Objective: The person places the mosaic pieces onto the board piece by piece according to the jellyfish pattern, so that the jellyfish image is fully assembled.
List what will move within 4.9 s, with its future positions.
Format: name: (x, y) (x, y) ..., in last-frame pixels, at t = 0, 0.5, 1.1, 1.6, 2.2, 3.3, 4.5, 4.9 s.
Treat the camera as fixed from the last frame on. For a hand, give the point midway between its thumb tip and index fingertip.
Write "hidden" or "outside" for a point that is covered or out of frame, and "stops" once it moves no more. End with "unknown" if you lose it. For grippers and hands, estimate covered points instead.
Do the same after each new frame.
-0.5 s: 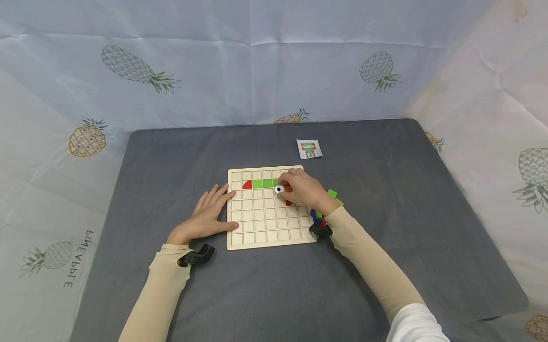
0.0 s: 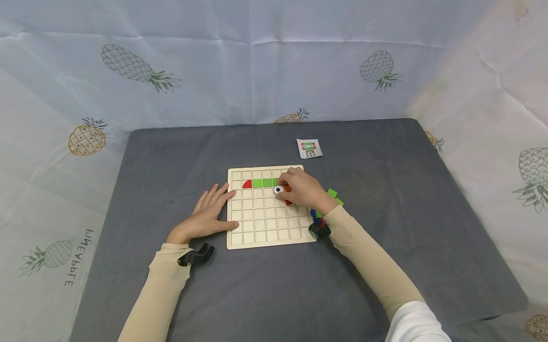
white round eye piece: (330, 225) (330, 225) (330, 225) (330, 225) (330, 225) hidden (330, 213) (335, 204)
right hand: (277, 193) (277, 194) (278, 194) (290, 183) (312, 187) (324, 228) (330, 215) (333, 208)

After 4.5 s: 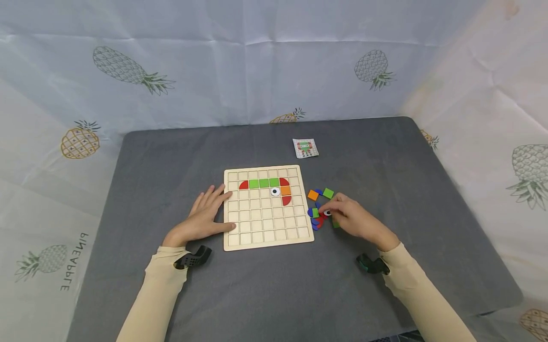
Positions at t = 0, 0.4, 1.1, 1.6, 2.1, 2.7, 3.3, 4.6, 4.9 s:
white round eye piece: (327, 213) (331, 203) (312, 193) (286, 181) (266, 175) (254, 183) (255, 194) stops
right hand: (326, 215) (330, 208) (313, 193) (287, 179) (264, 172) (253, 180) (252, 191) (288, 164) (288, 168)

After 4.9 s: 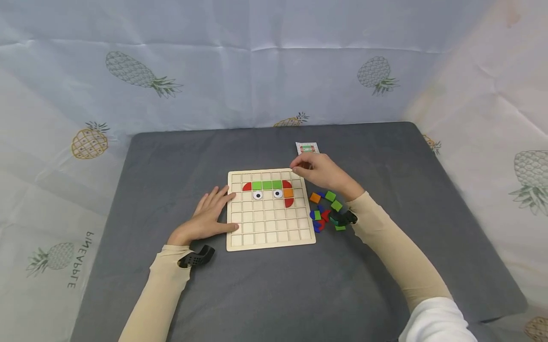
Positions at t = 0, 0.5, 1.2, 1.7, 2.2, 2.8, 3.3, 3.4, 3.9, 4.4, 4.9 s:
green square tile: (330, 196) (330, 196) (330, 196) (330, 196) (330, 196) (330, 196) (331, 196) (331, 196) (331, 196) (328, 189) (320, 176)
right hand: (291, 170) (260, 193) (259, 192) (288, 180) (312, 177) (319, 184) (319, 190) (321, 190) (329, 197) (329, 192) (321, 175)

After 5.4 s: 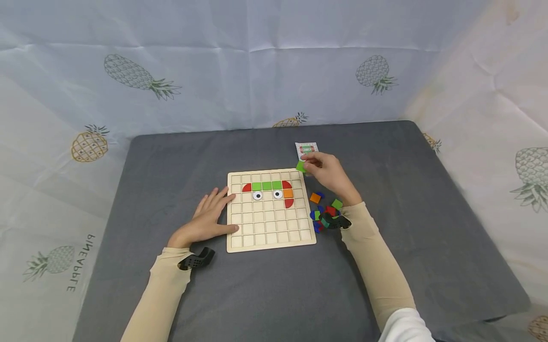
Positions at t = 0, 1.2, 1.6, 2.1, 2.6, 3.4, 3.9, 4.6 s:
green square tile: (301, 166) (279, 199) (279, 204) stops
right hand: (303, 163) (280, 200) (279, 202) (280, 202) (279, 205) (320, 191) (332, 195) (325, 184)

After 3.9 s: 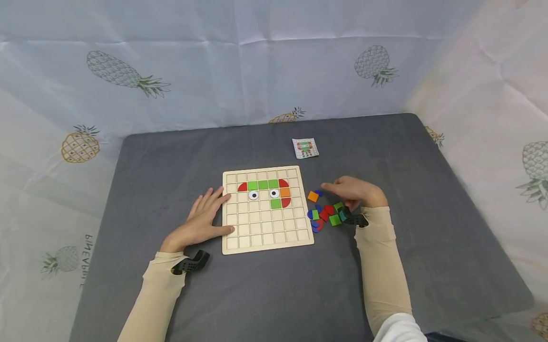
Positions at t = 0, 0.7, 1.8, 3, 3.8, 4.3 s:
green square tile: (338, 205) (338, 205) (310, 170) (269, 186) (264, 201) (265, 205)
right hand: (330, 194) (323, 182) (315, 171) (271, 183) (264, 199) (264, 203)

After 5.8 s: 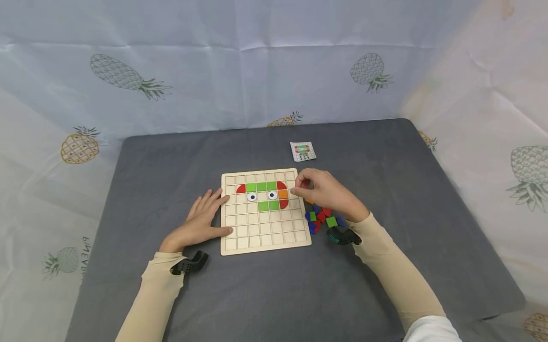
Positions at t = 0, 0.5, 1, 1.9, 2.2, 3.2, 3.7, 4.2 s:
green square tile: (331, 221) (331, 221) (331, 223) (331, 224) (331, 225) (327, 203) (304, 186) (275, 179)
right hand: (295, 193) (319, 203) (331, 220) (334, 225) (334, 228) (330, 206) (307, 187) (277, 180)

